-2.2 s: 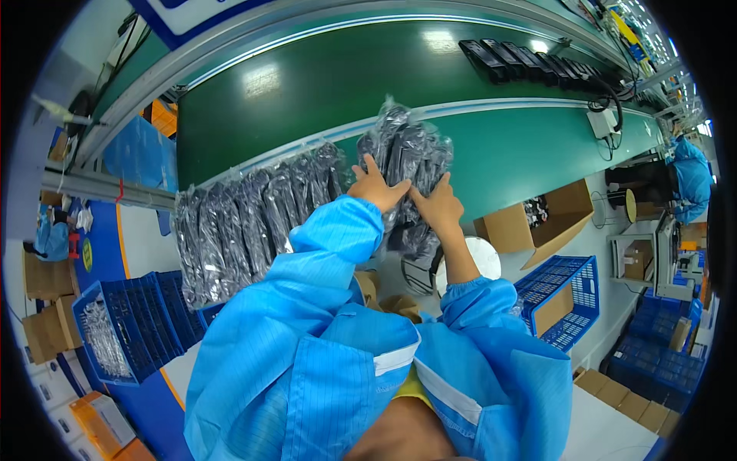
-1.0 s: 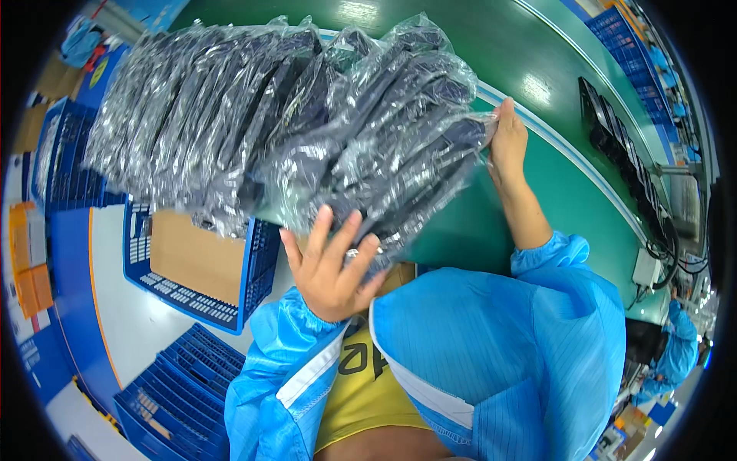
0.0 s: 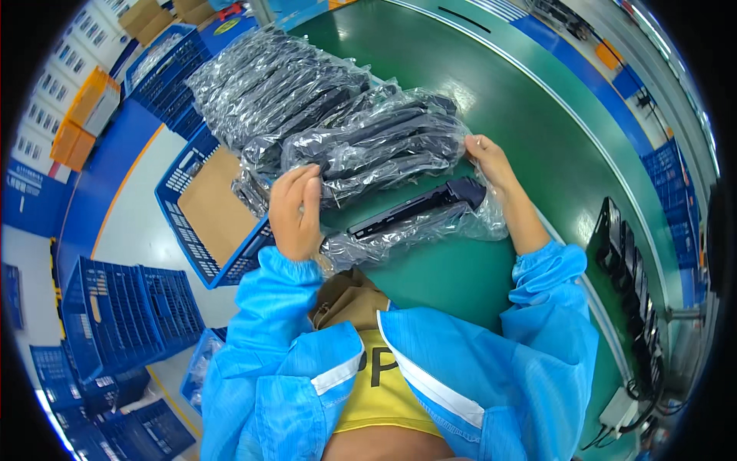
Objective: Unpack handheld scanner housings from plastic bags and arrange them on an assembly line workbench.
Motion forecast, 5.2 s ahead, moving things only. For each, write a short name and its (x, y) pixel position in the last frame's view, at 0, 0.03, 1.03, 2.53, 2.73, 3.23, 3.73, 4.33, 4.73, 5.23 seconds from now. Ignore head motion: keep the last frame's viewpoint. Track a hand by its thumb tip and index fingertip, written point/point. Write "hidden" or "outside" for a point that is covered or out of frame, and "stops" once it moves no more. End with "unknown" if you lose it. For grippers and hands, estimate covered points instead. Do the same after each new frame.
dark plastic scanner housing: hidden hidden hidden (394, 101) (389, 120) (379, 124) (368, 130) stops
dark plastic scanner housing: hidden hidden hidden (361, 102) (361, 102) (361, 102) (350, 115) (378, 115) (355, 120) (350, 120)
clear plastic bag: hidden hidden hidden (361, 148) (361, 148) (361, 148) (361, 148) (361, 148) (361, 148) (349, 157)
clear plastic bag: hidden hidden hidden (361, 102) (361, 102) (361, 102) (349, 108) (375, 97) (489, 102) (478, 116)
clear plastic bag: hidden hidden hidden (395, 110) (392, 117) (509, 126) (495, 117) (495, 117) (495, 117) hidden
clear plastic bag: (386, 175) (389, 175) (465, 161) (478, 161) (478, 161) (478, 161) hidden hidden hidden hidden
left hand: (340, 197)/(328, 178) (339, 191)/(328, 174) (363, 182)/(357, 176) (356, 137)/(349, 124) (348, 137)/(346, 135) (346, 152)/(347, 140) (318, 151)/(314, 141) (331, 146)/(328, 133) (317, 150)/(314, 140) (308, 189)/(302, 169)
right hand: (459, 139)/(455, 148) (462, 137)/(457, 148) (512, 135)/(503, 140) (457, 97)/(462, 109) (449, 91)/(443, 104) (557, 101)/(549, 104) (391, 92)/(393, 98) (455, 73)/(449, 81) (564, 88)/(559, 85) (419, 154)/(417, 103)

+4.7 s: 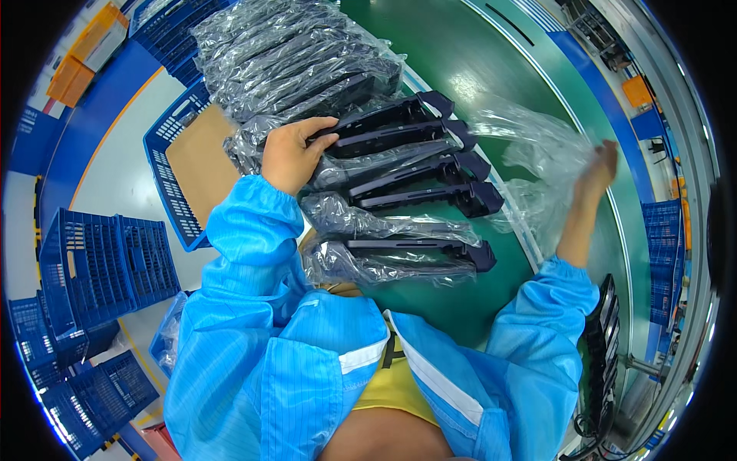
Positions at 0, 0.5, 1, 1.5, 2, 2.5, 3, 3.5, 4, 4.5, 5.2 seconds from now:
dark plastic scanner housing: (382, 267) (382, 267) (382, 267) (382, 267) (382, 267) (382, 267) (382, 267) (413, 272) (415, 263) hidden hidden
dark plastic scanner housing: (420, 247) (420, 247) (420, 247) (420, 247) (420, 247) (419, 239) (441, 234) stops
clear plastic bag: (382, 270) (382, 270) (382, 270) (382, 270) (382, 270) (382, 270) (382, 270) (377, 273) (260, 254) (182, 291) hidden
clear plastic bag: (386, 225) (386, 225) (386, 225) (386, 225) (386, 225) (362, 216) (222, 254) hidden hidden hidden hidden
clear plastic bag: (380, 163) (370, 162) (301, 176) (346, 182) (243, 223) hidden hidden hidden hidden hidden hidden
clear plastic bag: (530, 133) (544, 199) (544, 199) (544, 199) (544, 199) (544, 199) (544, 199) (544, 199) (544, 199) (323, 235) hidden
left hand: (332, 136)/(331, 122) (312, 178)/(310, 153) (217, 171)/(232, 166) (282, 154)/(300, 163) (301, 242)/(293, 215) (260, 202)/(282, 196) (294, 297)/(281, 244) (300, 239)/(322, 263) (156, 240)/(180, 253) (326, 375)/(222, 344) (238, 382)/(224, 374)
right hand: (607, 145)/(603, 139) (443, 171)/(457, 112) (444, 167)/(454, 113) (423, 186)/(419, 143) (434, 218)/(435, 178) (450, 242)/(475, 226) (463, 252)/(475, 220) (471, 272)/(473, 260) (490, 253)/(496, 241) (354, 347)/(333, 294) (248, 325)/(244, 312)

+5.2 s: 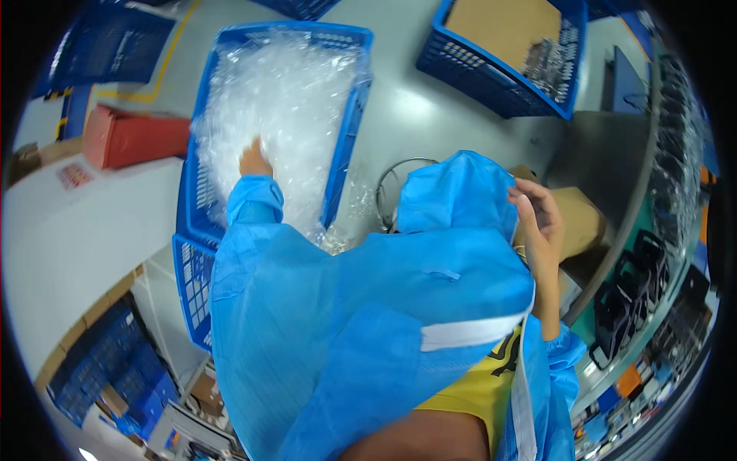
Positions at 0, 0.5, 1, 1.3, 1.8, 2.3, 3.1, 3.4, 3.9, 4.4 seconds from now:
dark plastic scanner housing: hidden (609, 320) (609, 320) (598, 335) (572, 385) (570, 399) (566, 405) (564, 399) (600, 423) (600, 423)
dark plastic scanner housing: (607, 314) (607, 314) (607, 314) (607, 314) (607, 314) (607, 314) (607, 314) (609, 325) (579, 398) (590, 397)
left hand: (260, 161)/(256, 140) (339, 135)/(338, 118) (424, 60)/(424, 34) (580, 311)/(591, 327) (554, 348)/(564, 358) (537, 365)/(557, 365) (587, 356)/(604, 348) (578, 345)/(588, 339) (549, 367)/(551, 374) (551, 365)/(552, 369)
right hand: (515, 200)/(514, 180) (513, 236)/(513, 226) (591, 333)/(599, 336) (583, 341)/(590, 344) (548, 367)/(548, 372) (547, 377)/(544, 381) (553, 397)/(542, 399) (553, 394)/(542, 397) (556, 394)/(552, 391) (552, 424)/(547, 417)

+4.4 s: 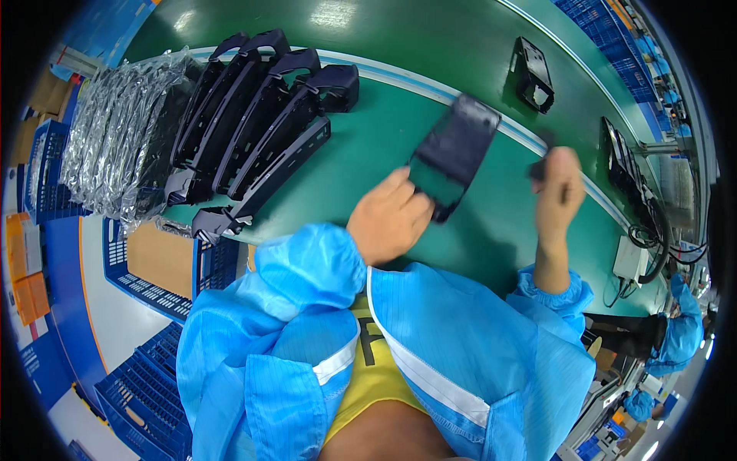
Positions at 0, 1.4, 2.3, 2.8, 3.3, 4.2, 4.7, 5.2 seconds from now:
dark plastic scanner housing: (454, 156) (524, 66) stops
dark plastic scanner housing: (274, 175) (254, 180) (338, 134) (333, 127) (310, 127) (359, 125) (417, 15) (417, 10)
dark plastic scanner housing: (284, 127) (367, 70) (455, 142) (411, 151) (411, 151) (437, 147) (464, 22) (471, 24)
left hand: (425, 209)/(432, 204) (300, 156)/(290, 140) (439, 228)/(444, 208) (372, 227)/(376, 216) (347, 212)/(351, 204) (341, 218)/(361, 196) (423, 58)/(432, 55) (438, 64)/(449, 47)
right hand: (544, 162)/(532, 166) (443, 93)/(461, 80) (473, 160)/(482, 158) (321, 158)/(337, 143) (526, 238)/(514, 244) (425, 228)/(420, 214) (469, 71)/(467, 64) (479, 69)/(477, 63)

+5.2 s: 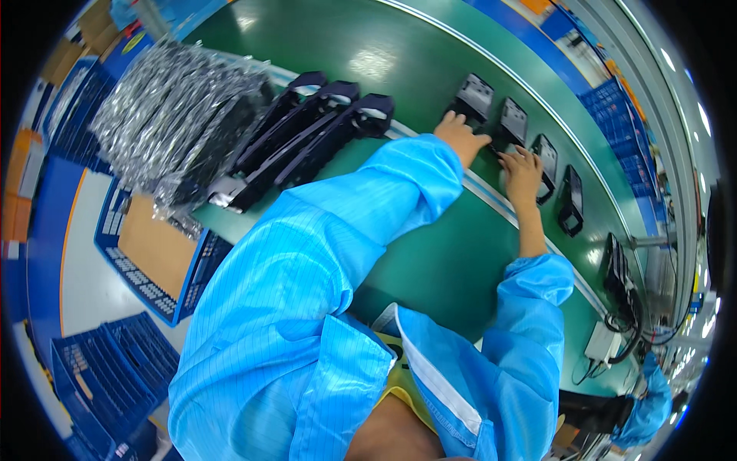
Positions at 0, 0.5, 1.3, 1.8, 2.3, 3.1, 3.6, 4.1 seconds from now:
dark plastic scanner housing: (470, 101) (510, 142) stops
dark plastic scanner housing: (510, 126) (540, 167) stops
dark plastic scanner housing: (328, 141) (328, 141) (398, 224) (392, 225) (415, 241) (415, 241) (444, 235) (468, 91)
dark plastic scanner housing: (274, 159) (274, 159) (337, 194) (340, 194) (367, 204) (364, 207) (358, 178) (426, 76)
left hand: (471, 152)/(483, 138) (302, 192)/(282, 162) (308, 221)/(312, 208) (384, 305)/(382, 276) (377, 311)/(378, 285) (352, 287)/(353, 257) (322, 249)/(329, 239) (413, 107)/(413, 102)
right hand: (502, 161)/(502, 155) (406, 123)/(423, 96) (397, 295)/(393, 283) (417, 246)/(421, 238) (347, 238)/(367, 229) (533, 365)/(538, 365) (433, 295)/(432, 287) (457, 127)/(458, 124)

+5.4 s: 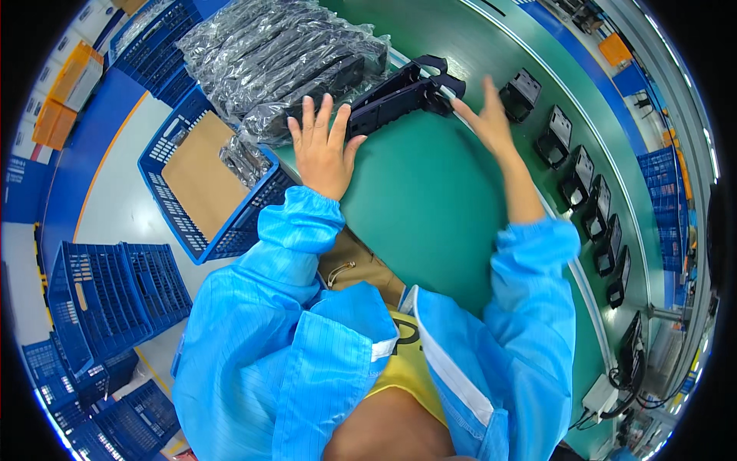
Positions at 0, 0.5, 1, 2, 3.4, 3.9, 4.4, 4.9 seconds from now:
dark plastic scanner housing: (401, 106) (527, 172) (493, 190) (507, 178) (517, 220) (559, 114) (519, 85) (514, 92)
dark plastic scanner housing: (389, 85) (399, 96) (409, 156) (397, 161) (479, 92) (483, 58) (482, 51) (489, 57)
left hand: (361, 138)/(345, 107) (369, 130)/(355, 108) (337, 177)/(352, 177) (396, 222)/(386, 167) (431, 126)/(440, 122) (468, 82)/(471, 82) (480, 80)/(472, 75) (487, 86)/(475, 83)
right hand: (460, 102)/(479, 84) (510, 229)/(513, 219) (491, 206)/(493, 204) (394, 181)/(395, 175) (513, 264)/(509, 238) (545, 159)/(544, 150) (507, 117)/(496, 95) (502, 117)/(503, 107)

